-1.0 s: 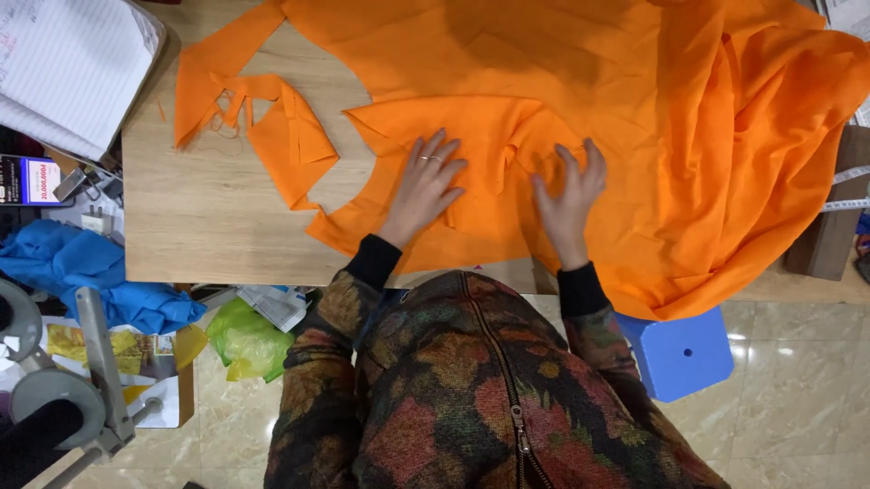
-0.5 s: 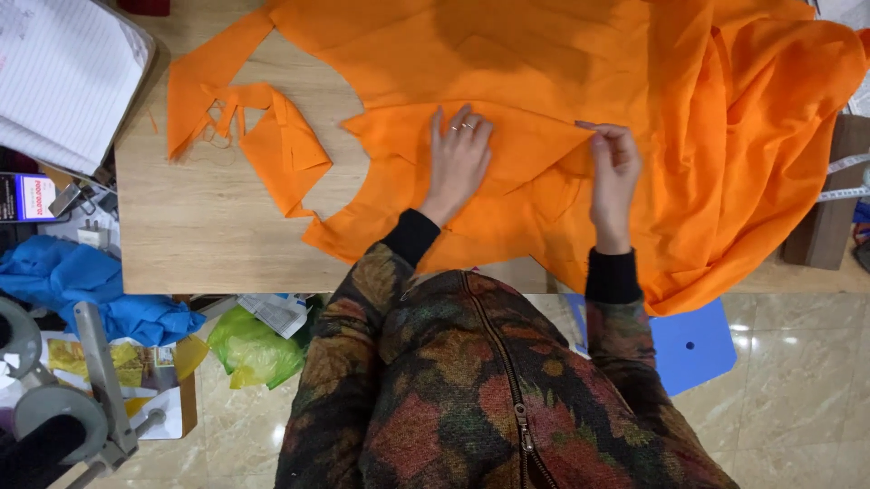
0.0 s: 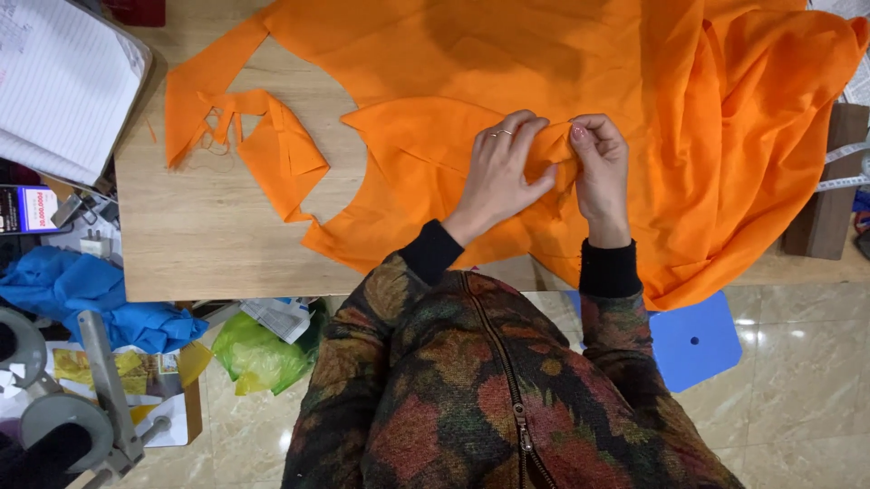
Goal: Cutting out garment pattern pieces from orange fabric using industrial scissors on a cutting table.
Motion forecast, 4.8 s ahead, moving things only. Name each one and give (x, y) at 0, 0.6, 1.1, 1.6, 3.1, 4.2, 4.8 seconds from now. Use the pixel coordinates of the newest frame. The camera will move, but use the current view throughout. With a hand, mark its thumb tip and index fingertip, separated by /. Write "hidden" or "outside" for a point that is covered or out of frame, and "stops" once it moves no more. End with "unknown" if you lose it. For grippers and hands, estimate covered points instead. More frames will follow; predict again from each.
cut orange fabric pattern piece: (465, 160) (487, 183) (560, 178) (482, 117) (493, 106) (481, 130) (481, 134)
left hand: (551, 170)/(546, 122) (491, 169)/(503, 147) (440, 126)/(466, 109) (399, 32)/(382, 41) (381, 178)/(365, 156) (390, 207)/(378, 187) (388, 209)/(372, 185)
right hand: (576, 126)/(574, 125) (564, 178)/(563, 173) (694, 81)/(697, 83) outside (618, 142)/(619, 143) (565, 190)/(598, 179) (558, 196)/(595, 181)

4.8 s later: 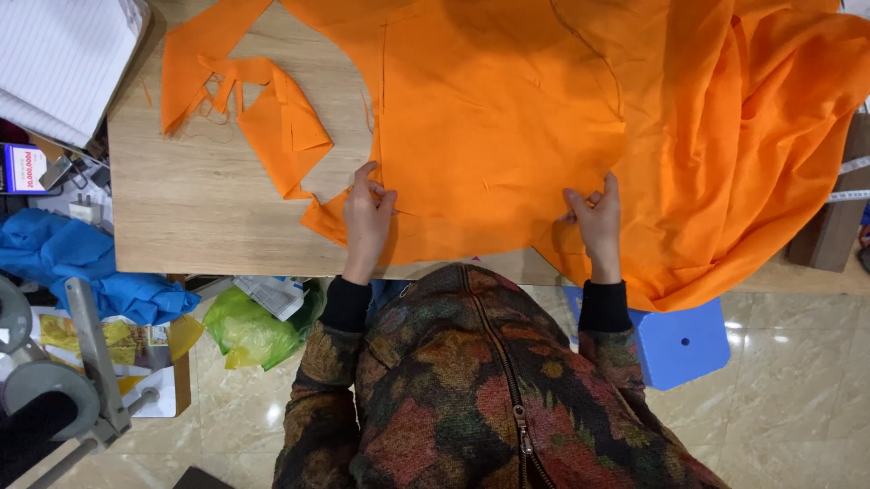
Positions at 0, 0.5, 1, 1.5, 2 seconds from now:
left hand: (391, 193)/(375, 166) (396, 191)/(376, 160) (395, 194)/(377, 166) (404, 185)/(394, 166) (413, 179)/(407, 164)
right hand: (567, 189)/(606, 176) (568, 190)/(612, 167) (620, 134)/(641, 122) (599, 82)/(637, 87) (598, 67)/(612, 62)

